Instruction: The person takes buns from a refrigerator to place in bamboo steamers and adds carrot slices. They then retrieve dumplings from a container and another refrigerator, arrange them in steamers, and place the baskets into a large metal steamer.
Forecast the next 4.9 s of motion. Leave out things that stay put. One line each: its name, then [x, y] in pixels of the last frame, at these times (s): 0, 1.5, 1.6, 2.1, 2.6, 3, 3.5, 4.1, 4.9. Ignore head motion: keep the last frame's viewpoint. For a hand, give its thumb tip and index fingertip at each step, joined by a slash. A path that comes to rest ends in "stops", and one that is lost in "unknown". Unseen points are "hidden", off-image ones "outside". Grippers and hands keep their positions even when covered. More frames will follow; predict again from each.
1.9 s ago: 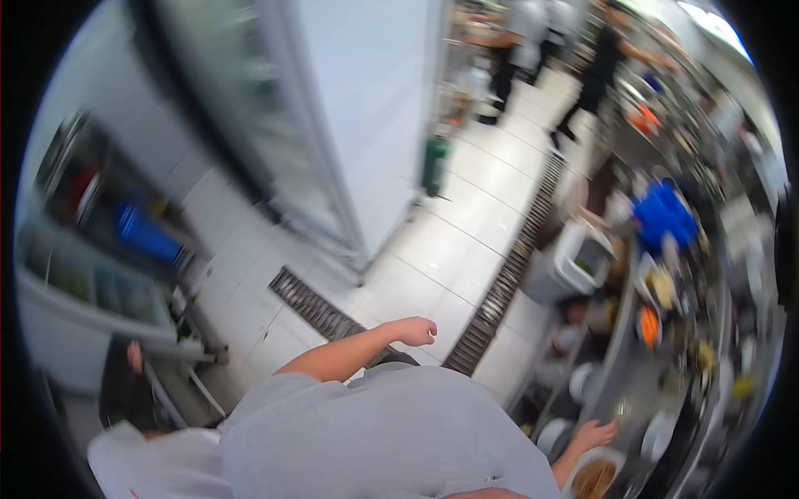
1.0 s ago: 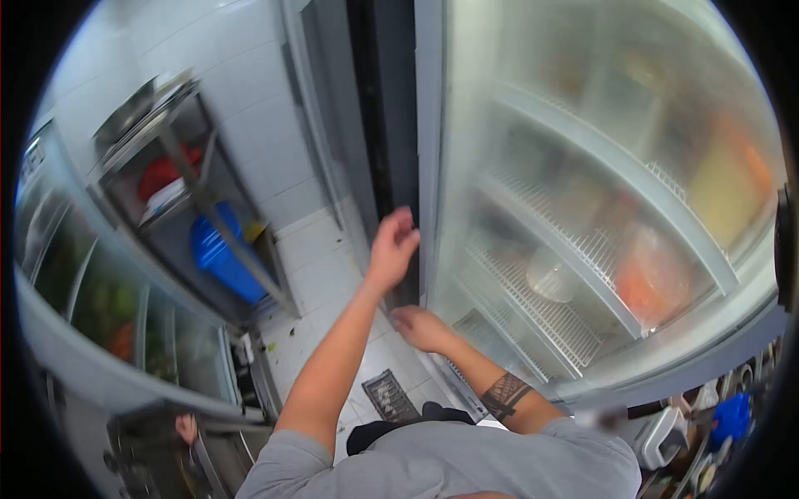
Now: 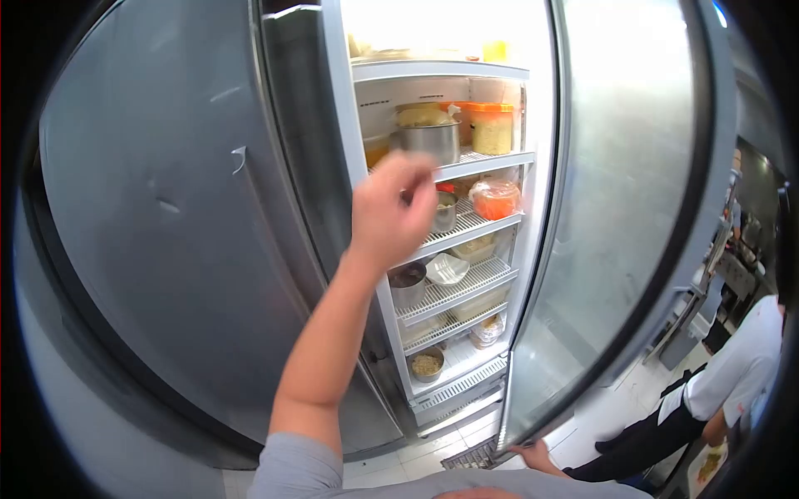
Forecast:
glass refrigerator door: [618, 218] [635, 209] [638, 213] [635, 235] [602, 206] [604, 196] [616, 190] [619, 287] [451, 261]
clear plastic bag: hidden outside outside hidden hidden hidden hidden [483, 173] hidden
left hand: [424, 176]/[434, 167] outside outside outside outside outside outside [454, 148]/[489, 144] [502, 393]/[489, 387]
right hand: [511, 449]/[523, 432] [596, 430]/[602, 425] [597, 431]/[603, 425] [584, 430]/[597, 421] [582, 370]/[594, 361] [573, 344]/[584, 335] [574, 356]/[587, 348] [534, 451]/[548, 440] [576, 391]/[573, 392]

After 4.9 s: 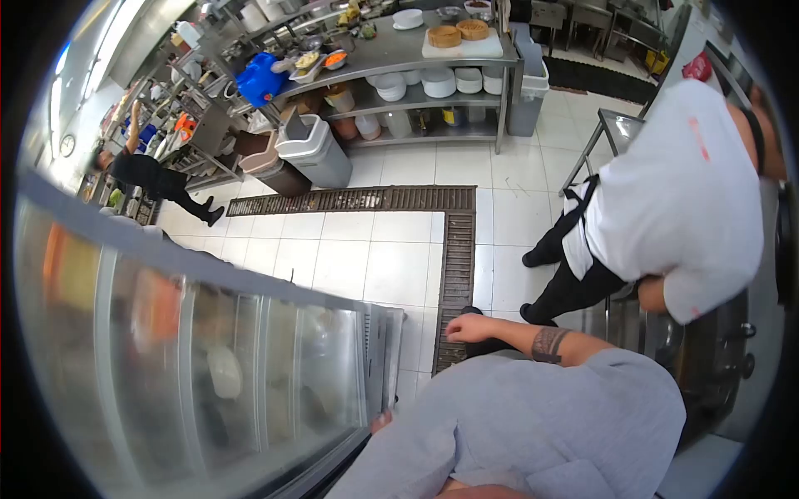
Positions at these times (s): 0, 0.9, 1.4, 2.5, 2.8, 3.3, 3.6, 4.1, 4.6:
clear plastic bag: hidden [451, 51] [423, 25] [437, 20] [439, 14] [437, 8] outside [441, 7] [442, 10]
left hand: [383, 400]/[369, 397] [434, 44]/[435, 47] [414, 21]/[418, 22] [436, 13]/[436, 14] [436, 10]/[436, 10] [428, 0]/[429, 5] [429, 13]/[426, 11] [436, 19]/[441, 17] [437, 17]/[436, 16]
right hand: [449, 337]/[448, 331] [450, 58]/[450, 54] [428, 31]/[420, 26] [446, 15]/[448, 15] [444, 8]/[446, 8] [445, 3]/[446, 4] outside [453, 1]/[453, 2] [455, 3]/[455, 3]

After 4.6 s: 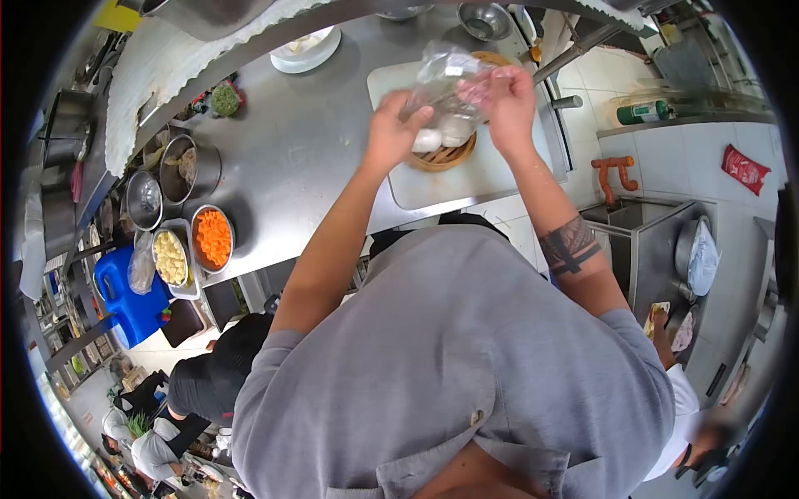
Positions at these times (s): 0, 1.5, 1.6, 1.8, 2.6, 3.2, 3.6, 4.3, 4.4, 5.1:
bamboo steamer basket: hidden hidden hidden hidden hidden [561, 190] [345, 166] stops
bamboo steamer basket: hidden hidden hidden hidden hidden [661, 208] [307, 164] [346, 201] [337, 204] [365, 216]
left hand: [432, 108]/[420, 91] [562, 173]/[561, 168] [563, 175]/[560, 171] [592, 163]/[588, 157] [626, 188]/[624, 182] [91, 196]/[85, 188] unknown
right hand: [494, 69]/[494, 66] [531, 98]/[532, 89] [524, 111]/[524, 95] [552, 101]/[552, 97] unknown

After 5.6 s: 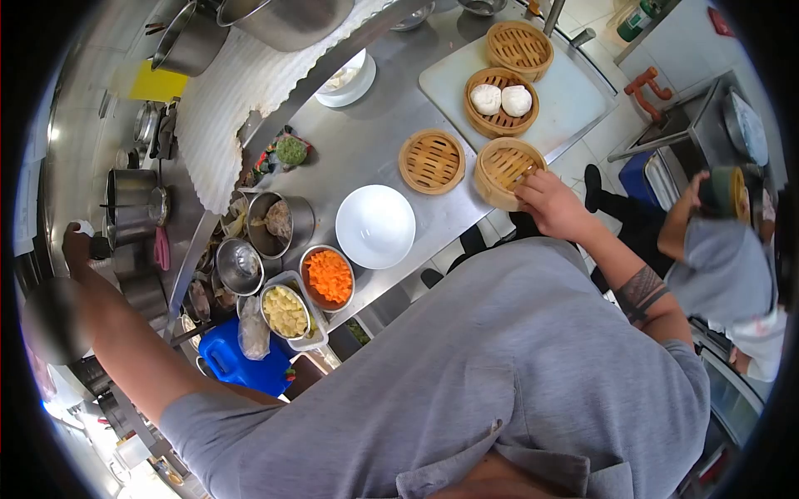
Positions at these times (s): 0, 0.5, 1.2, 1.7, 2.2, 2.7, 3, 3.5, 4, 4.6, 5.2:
bamboo steamer basket: [509, 172] [520, 158] [531, 129] [531, 129] [516, 141] stops
perforated metal disc liner: hidden hidden [498, 159] [521, 141] stops
perforated metal disc liner: hidden hidden hidden hidden [396, 149] [436, 174] [444, 168] stops
round carrot slice: hidden hidden hidden hidden hidden hidden hidden outside outside [432, 63] [441, 181]
round carrot slice: hidden hidden hidden hidden hidden hidden hidden outside outside outside [517, 126]
left hand: [79, 221]/[75, 216] [54, 248]/[49, 250] [500, 163]/[465, 155] [178, 176]/[153, 220] [404, 161]/[398, 156] [462, 192]/[456, 182] [490, 159]/[488, 151] outside outside [449, 50]/[449, 52] [503, 113]/[519, 106]
right hand: [528, 206]/[517, 190] [550, 184]/[539, 181] [522, 151]/[495, 139] [542, 161]/[522, 142] [534, 139]/[528, 117] outside outside outside outside outside [539, 112]/[525, 110]

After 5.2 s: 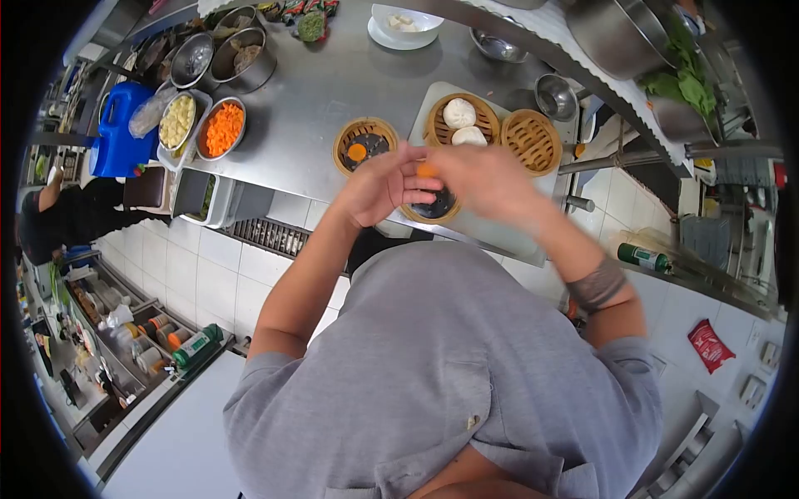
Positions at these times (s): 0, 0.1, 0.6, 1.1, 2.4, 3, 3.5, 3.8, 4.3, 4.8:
round carrot slice: [427, 171] [409, 179] [386, 159] [368, 143] stops
round carrot slice: hidden hidden hidden hidden [364, 165] [339, 150] [357, 160] [365, 164] stops
left hand: [417, 145]/[438, 156] [405, 159]/[417, 159] [367, 138]/[363, 136] [349, 151]/[350, 139] [291, 192]/[292, 172] unknown
right hand: [445, 174]/[436, 162] [432, 187]/[424, 174] unknown

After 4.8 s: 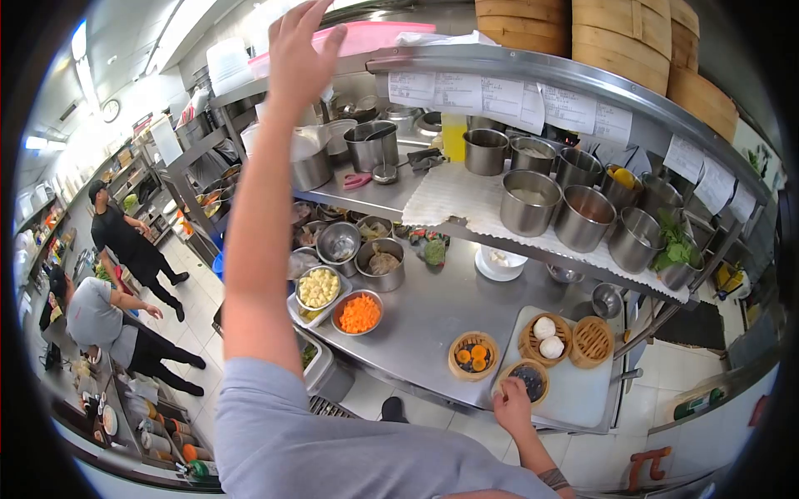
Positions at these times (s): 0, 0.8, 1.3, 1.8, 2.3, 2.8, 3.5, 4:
pink plastic lid: [356, 40] [368, 278] [384, 398] [408, 387] [407, 374] [407, 372] [517, 331] [448, 343]
clear plastic dumpling container: [358, 52] [372, 282] [388, 397] [415, 394] [416, 387] [420, 384] [414, 383] [438, 356]

